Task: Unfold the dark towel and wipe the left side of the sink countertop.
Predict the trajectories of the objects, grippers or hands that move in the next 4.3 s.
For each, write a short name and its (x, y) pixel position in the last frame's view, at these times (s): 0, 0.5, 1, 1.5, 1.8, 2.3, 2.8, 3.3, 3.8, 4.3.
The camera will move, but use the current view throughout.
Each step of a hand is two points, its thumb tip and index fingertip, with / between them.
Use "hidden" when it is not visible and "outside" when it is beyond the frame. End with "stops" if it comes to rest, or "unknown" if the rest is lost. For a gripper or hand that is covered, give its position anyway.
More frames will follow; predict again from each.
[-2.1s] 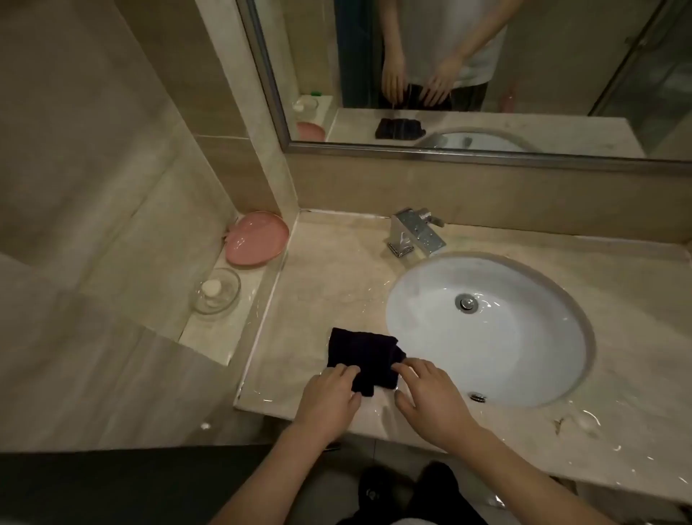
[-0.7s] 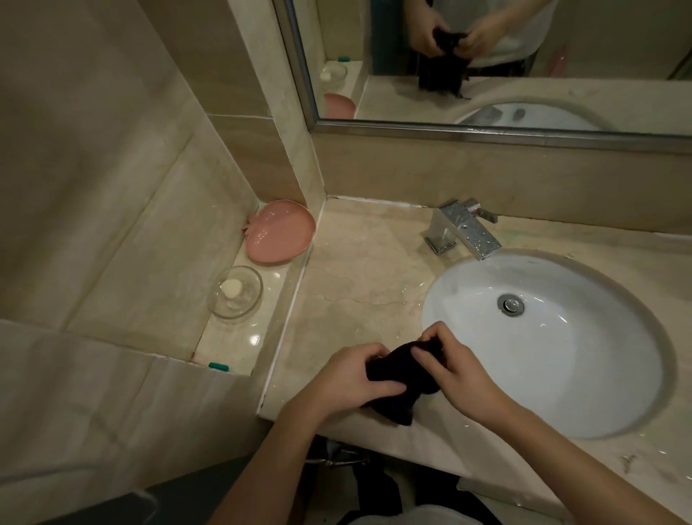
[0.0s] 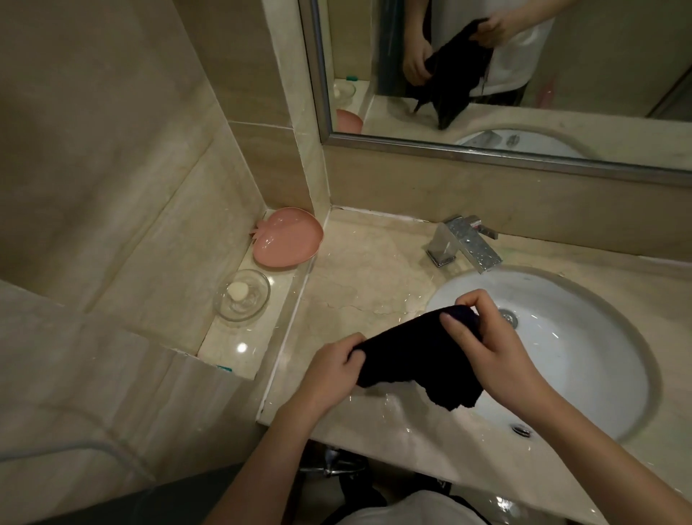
dark towel: (424, 355) (394, 384) (379, 369) (378, 369) (371, 357) (367, 327) (370, 303) (392, 333) (379, 321) (355, 282)
left hand: (359, 352)/(371, 360) (357, 335)/(354, 336) (384, 387)/(375, 354) (346, 361)/(345, 335) (333, 342)/(339, 322) (328, 319)/(324, 302) (325, 324)/(319, 306) (331, 327)/(323, 311) (332, 302)/(325, 286) (336, 294)/(324, 287)
right hand: (447, 316)/(453, 319) (432, 339)/(436, 345) (391, 401)/(389, 369) (356, 380)/(353, 342) (334, 374)/(333, 339) (335, 353)/(330, 320) (341, 291)/(349, 270) (364, 335)/(370, 312) (362, 293)/(365, 274) (324, 272)/(327, 253)

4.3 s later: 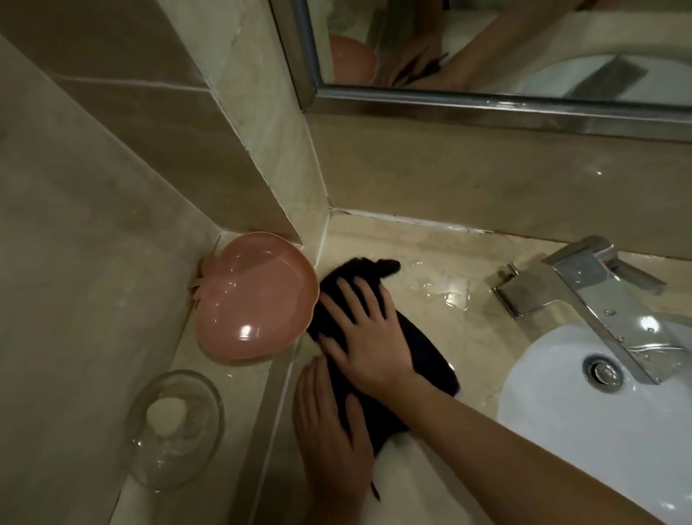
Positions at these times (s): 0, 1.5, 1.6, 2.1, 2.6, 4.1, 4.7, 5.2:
dark towel: (376, 346) (359, 304) (363, 283) (476, 354) (414, 407) (296, 460) (361, 357) (288, 488)
left hand: (348, 387)/(327, 360) (340, 392)/(324, 362) (339, 394)/(324, 362) (345, 397)/(330, 363) (337, 397)/(329, 363) outside/(250, 511) outside outside
right hand: (325, 332)/(328, 294) (323, 294)/(322, 265) (332, 270)/(334, 242) (473, 336)/(483, 309) (400, 391)/(412, 354) outside/(272, 475) (346, 356)/(361, 321) outside/(262, 493)

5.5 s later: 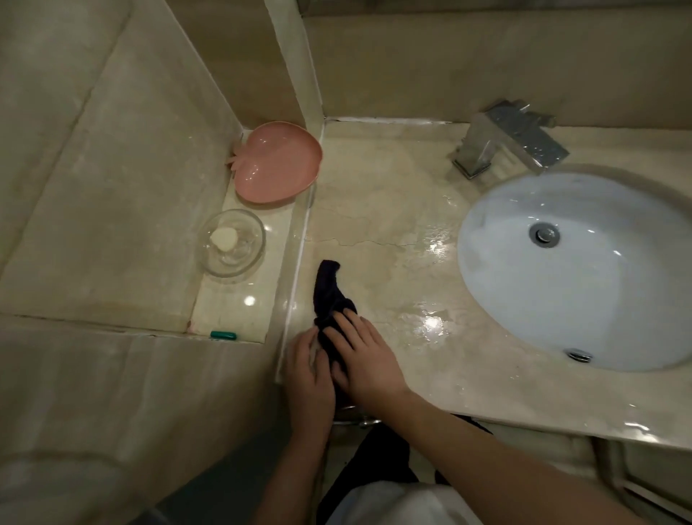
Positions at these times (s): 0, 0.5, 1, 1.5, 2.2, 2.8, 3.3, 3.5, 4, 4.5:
dark towel: (335, 314) (506, 332) (394, 342) (556, 348) (547, 372) (677, 415) (604, 338) outside outside outside
left hand: (318, 347)/(317, 326) (365, 352)/(370, 327) (370, 353)/(379, 341) (448, 368)/(462, 360) (495, 383)/(509, 366) (545, 385)/(559, 363) (534, 381)/(550, 353) stops
right hand: (334, 360)/(328, 333) (503, 324)/(506, 300) (376, 381)/(380, 346) (552, 354)/(557, 329) (547, 402)/(541, 371) (673, 451)/(654, 412) (602, 340)/(595, 317) outside (677, 389)/outside outside

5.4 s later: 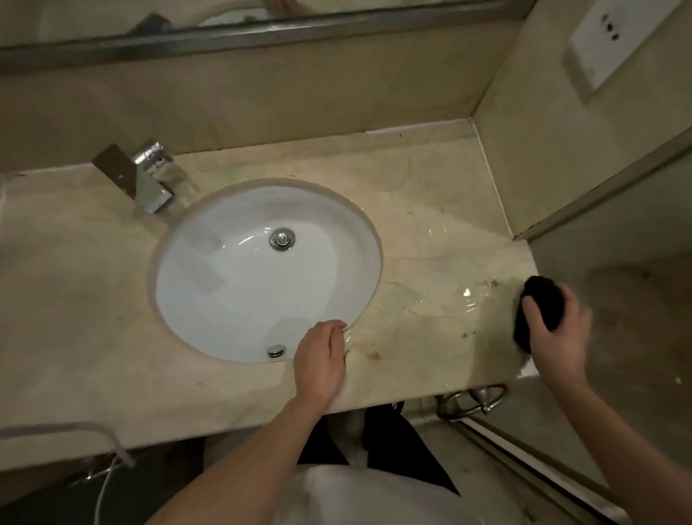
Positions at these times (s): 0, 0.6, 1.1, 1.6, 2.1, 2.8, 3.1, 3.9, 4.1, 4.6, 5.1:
dark towel: (538, 311) (396, 294) (459, 282) (426, 269) (451, 296) (341, 296) (431, 308) (366, 222) (385, 215) (423, 170) (439, 157)
left hand: (331, 329)/(344, 328) (327, 334)/(338, 336) (328, 333)/(339, 338) (328, 334)/(340, 338) (328, 334)/(339, 338) (329, 332)/(338, 340) (330, 334)/(341, 336) (383, 281)/(379, 276) (380, 269)/(382, 271) (368, 271)/(374, 266) (369, 269)/(373, 264)
right hand: (527, 302)/(553, 286) (381, 303)/(400, 279) (448, 273)/(469, 253) (420, 276)/(437, 256) (440, 295)/(460, 272) (335, 298)/(348, 275) (425, 300)/(442, 282) (359, 235)/(366, 209) (381, 220)/(387, 195) (418, 179)/(428, 157) (434, 158)/(444, 137)

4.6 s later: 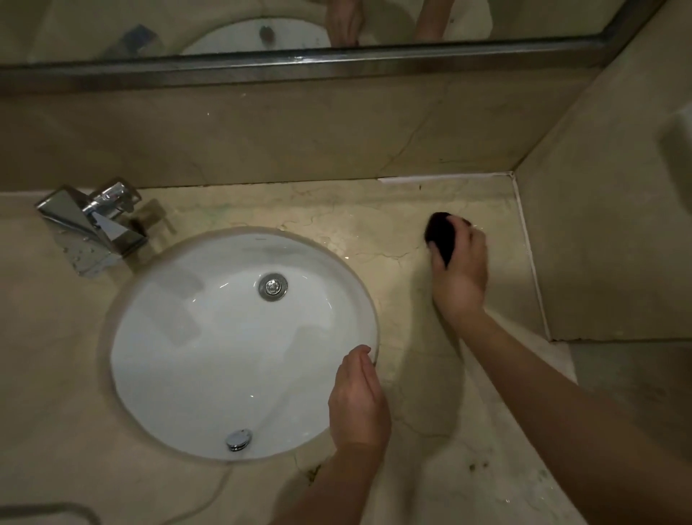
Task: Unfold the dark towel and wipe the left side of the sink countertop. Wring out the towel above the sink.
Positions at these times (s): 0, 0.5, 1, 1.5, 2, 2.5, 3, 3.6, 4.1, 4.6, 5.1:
dark towel: (443, 237) (465, 227) (395, 202) (456, 244) (360, 277) (372, 205) (198, 206) (167, 346) (129, 397) (47, 426) (98, 408)
left hand: (359, 360)/(368, 351) (360, 359)/(368, 349) (361, 358)/(366, 344) (357, 359)/(364, 344) (361, 362)/(368, 347) (211, 303)/(209, 279) (149, 317)/(137, 282) (146, 332)/(153, 313) (133, 381)/(178, 379) (86, 404)/(112, 395) (128, 435)/(79, 426)
right hand: (435, 247)/(452, 221) (458, 228)/(474, 202) (389, 214)/(394, 187) (454, 249)/(459, 221) (360, 295)/(355, 259) (365, 213)/(378, 189) (201, 219)/(193, 193) (161, 360)/(170, 299) (124, 441)/(97, 444) (86, 446)/(50, 450) (171, 380)/(125, 357)

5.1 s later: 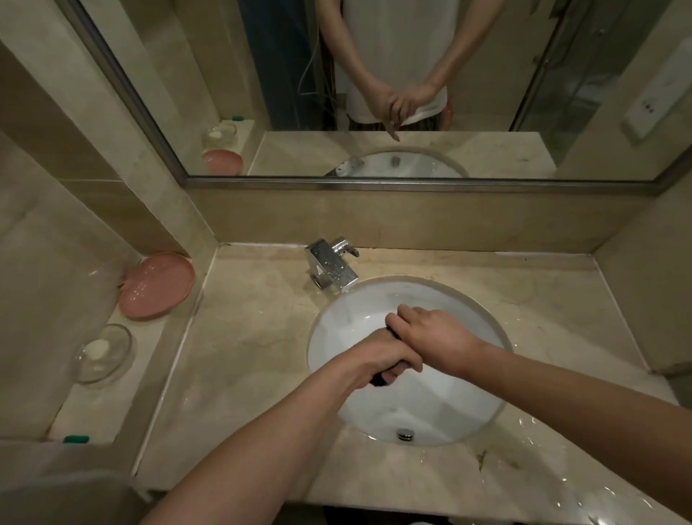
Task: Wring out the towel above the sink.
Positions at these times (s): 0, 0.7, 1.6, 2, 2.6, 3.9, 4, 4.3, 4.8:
dark towel: (387, 357) (391, 318) (418, 343) (410, 332) (405, 350) (313, 396) (292, 397) (263, 375) (228, 388)
left hand: (415, 371)/(403, 356) (414, 335)/(409, 323) (413, 344)/(410, 331) (435, 356)/(425, 345) (399, 351)/(396, 350) (300, 387)/(295, 374) (269, 381)/(269, 379) (241, 382)/(243, 360) (226, 368)/(235, 361)
right hand: (416, 351)/(400, 329) (435, 334)/(402, 289) (439, 356)/(437, 351) (450, 344)/(413, 304) (423, 350)/(418, 348) (329, 364)/(329, 368) (332, 352)/(333, 360) (261, 358)/(273, 363) (225, 385)/(231, 357)

